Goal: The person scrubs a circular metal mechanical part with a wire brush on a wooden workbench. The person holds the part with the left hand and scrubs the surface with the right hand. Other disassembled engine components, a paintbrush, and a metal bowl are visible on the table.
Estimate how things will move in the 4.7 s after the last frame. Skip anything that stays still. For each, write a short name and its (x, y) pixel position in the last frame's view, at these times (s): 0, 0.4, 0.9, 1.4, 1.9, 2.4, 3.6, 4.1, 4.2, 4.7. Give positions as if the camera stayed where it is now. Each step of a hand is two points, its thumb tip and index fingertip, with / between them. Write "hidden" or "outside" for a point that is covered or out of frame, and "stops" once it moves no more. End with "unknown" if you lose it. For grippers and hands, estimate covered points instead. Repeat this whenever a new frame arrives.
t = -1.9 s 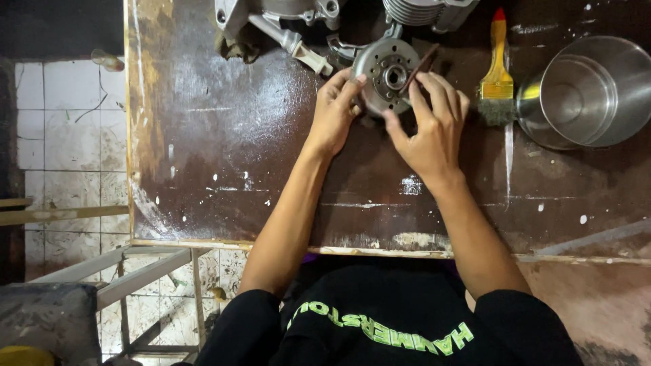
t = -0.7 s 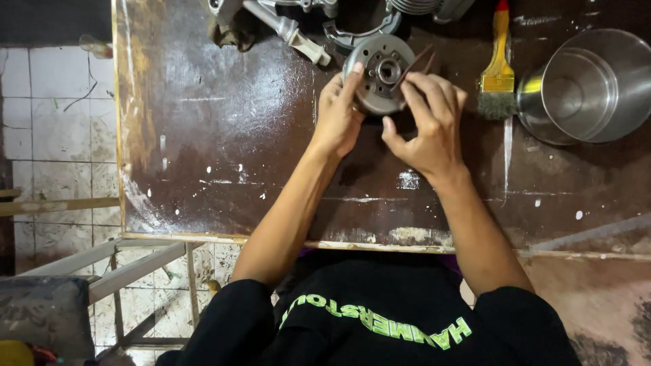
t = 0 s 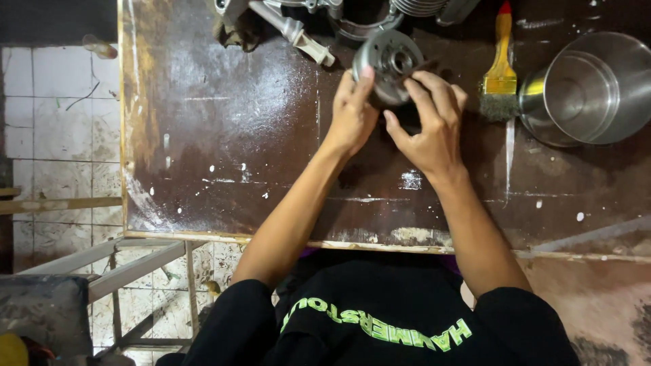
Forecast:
folded reddish-brown sandpaper: (416, 70) (407, 63) (412, 67) (411, 68) (404, 70) (407, 76) (408, 69) (401, 78) (402, 73) (389, 79)
left hand: (365, 72)/(373, 70) (361, 64)/(369, 59) (362, 72)/(370, 69) (364, 74)/(369, 67) (364, 75)/(369, 65) (373, 75)/(378, 65) (371, 87)/(373, 69) (369, 77)/(372, 65) (369, 77)/(372, 64) (359, 72)/(369, 65)
right hand: (389, 114)/(408, 82) (383, 113)/(398, 76) (383, 114)/(402, 80) (390, 102)/(412, 75) (396, 98)/(405, 75) (408, 95)/(411, 77) (389, 109)/(401, 85) (386, 108)/(396, 87) (391, 105)/(402, 80) (378, 109)/(386, 81)

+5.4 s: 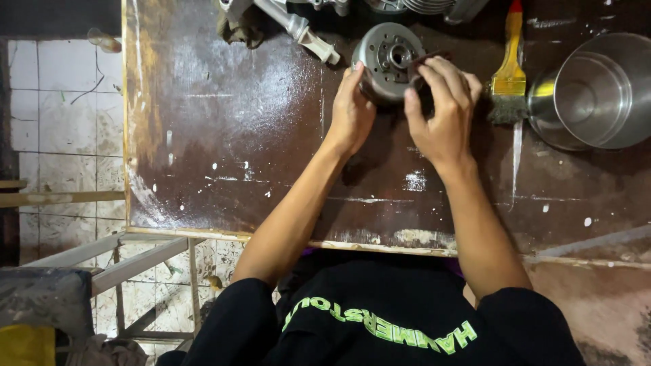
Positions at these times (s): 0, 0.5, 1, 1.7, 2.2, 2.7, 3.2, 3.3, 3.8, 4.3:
folded reddish-brown sandpaper: (425, 61) (422, 60) (400, 74) (403, 76) (409, 71) (412, 70) (405, 76) (415, 64) (413, 59) (411, 69)
left hand: (357, 64)/(373, 58) (369, 70)/(374, 67) (368, 67)/(373, 63) (370, 69)/(370, 72) (369, 69)/(370, 69) (368, 69)/(372, 65) (355, 70)/(367, 67) (362, 72)/(370, 70) (372, 73)/(377, 64) (371, 73)/(376, 65)
right hand: (409, 91)/(422, 67) (416, 101)/(410, 81) (410, 107)/(402, 77) (406, 106)/(398, 83) (415, 97)/(408, 79) (416, 93)/(410, 74) (408, 104)/(400, 85) (413, 93)/(414, 72) (414, 93)/(412, 59) (412, 97)/(409, 70)

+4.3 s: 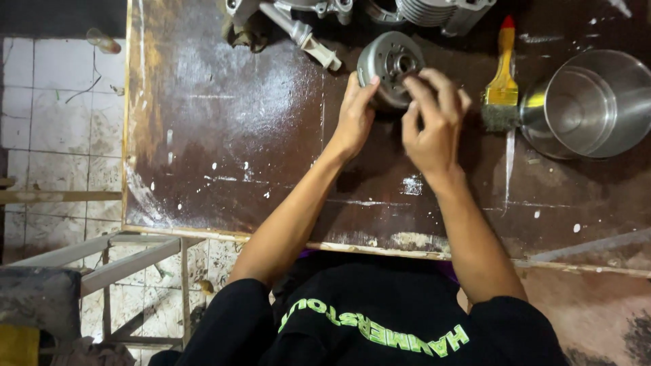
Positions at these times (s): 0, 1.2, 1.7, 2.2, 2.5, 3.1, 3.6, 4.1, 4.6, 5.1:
folded reddish-brown sandpaper: (412, 77) (407, 84) (406, 82) (403, 85) (402, 86) (412, 85) (407, 85) (399, 90) (400, 89) (413, 86)
left hand: (373, 80)/(378, 73) (368, 77)/(371, 73) (367, 76)/(373, 68) (368, 77)/(373, 71) (367, 77)/(372, 71) (370, 78)/(374, 76) (368, 78)/(372, 76) (364, 79)/(371, 78) (359, 76)/(370, 74) (370, 94)/(373, 73)
right hand: (412, 104)/(410, 78) (405, 113)/(397, 97) (401, 112)/(398, 91) (397, 117)/(394, 96) (394, 119)/(394, 98) (405, 101)/(415, 82) (403, 107)/(414, 83) (394, 117)/(404, 91) (396, 115)/(406, 88) (409, 106)/(418, 85)

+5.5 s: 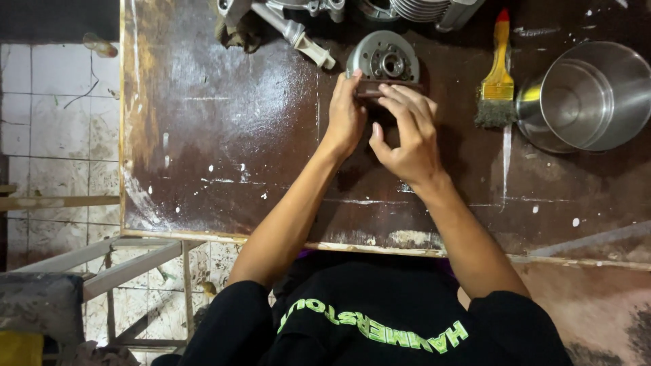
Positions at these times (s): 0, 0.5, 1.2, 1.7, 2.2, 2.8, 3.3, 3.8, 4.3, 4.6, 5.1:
folded reddish-brown sandpaper: (387, 89) (387, 91) (417, 58) (416, 48) (416, 67) (406, 71) (410, 62) (407, 55) (407, 63) (406, 61) (411, 65)
right hand: (378, 124)/(382, 100) (382, 128)/(386, 104) (403, 100)/(420, 71) (394, 103)/(430, 66) (414, 96)/(427, 69) (416, 99)/(419, 65) (410, 100)/(412, 70) (403, 104)/(408, 64) (394, 107)/(409, 67) (397, 102)/(409, 66) (408, 103)/(410, 74)

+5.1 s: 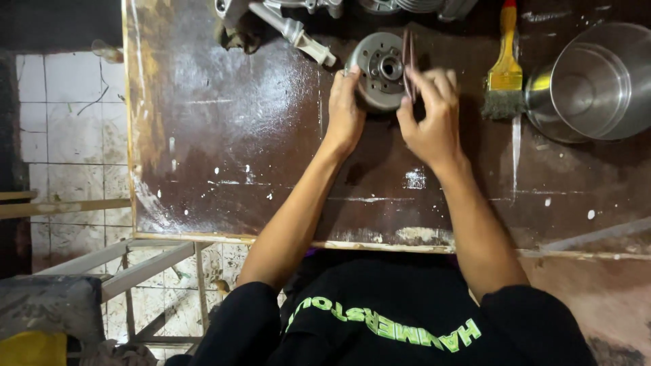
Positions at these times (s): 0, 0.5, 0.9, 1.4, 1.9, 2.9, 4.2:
folded reddish-brown sandpaper: (409, 61) (405, 49) (411, 42) (416, 62) (422, 43) (388, 46) (386, 49)
left hand: (351, 69)/(364, 69) (354, 72)/(363, 75) (355, 72)/(364, 78) (353, 67)/(362, 69) (341, 69)/(366, 58) (348, 71)/(367, 51) (384, 97)/(370, 58)
right hand: (408, 100)/(408, 70) (410, 93)/(407, 58) (412, 82)/(410, 51) (423, 89)/(427, 80) (416, 53)/(420, 34) (375, 92)/(380, 64) (371, 98)/(374, 77)

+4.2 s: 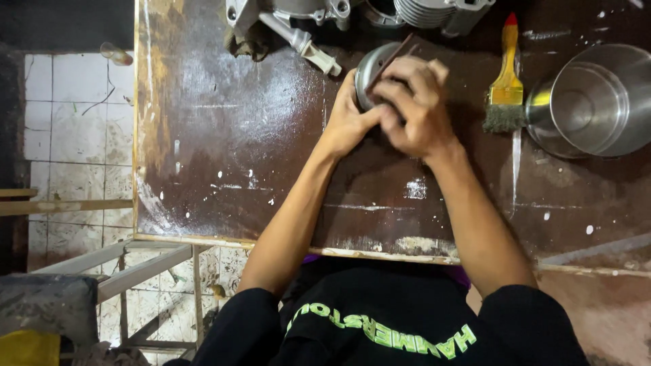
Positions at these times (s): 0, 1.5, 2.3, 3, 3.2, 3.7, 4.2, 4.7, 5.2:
folded reddish-brown sandpaper: (392, 62) (401, 58) (397, 64) (408, 55) (411, 51) (412, 57) (406, 56) (397, 63) (391, 64)
right hand: (376, 108)/(379, 88) (391, 102)/(393, 80) (387, 112)/(386, 90) (392, 92)/(395, 80) (405, 79)/(404, 68) (405, 79)/(401, 70) (398, 82)/(396, 73) (393, 106)/(387, 88) (385, 109)/(382, 93)

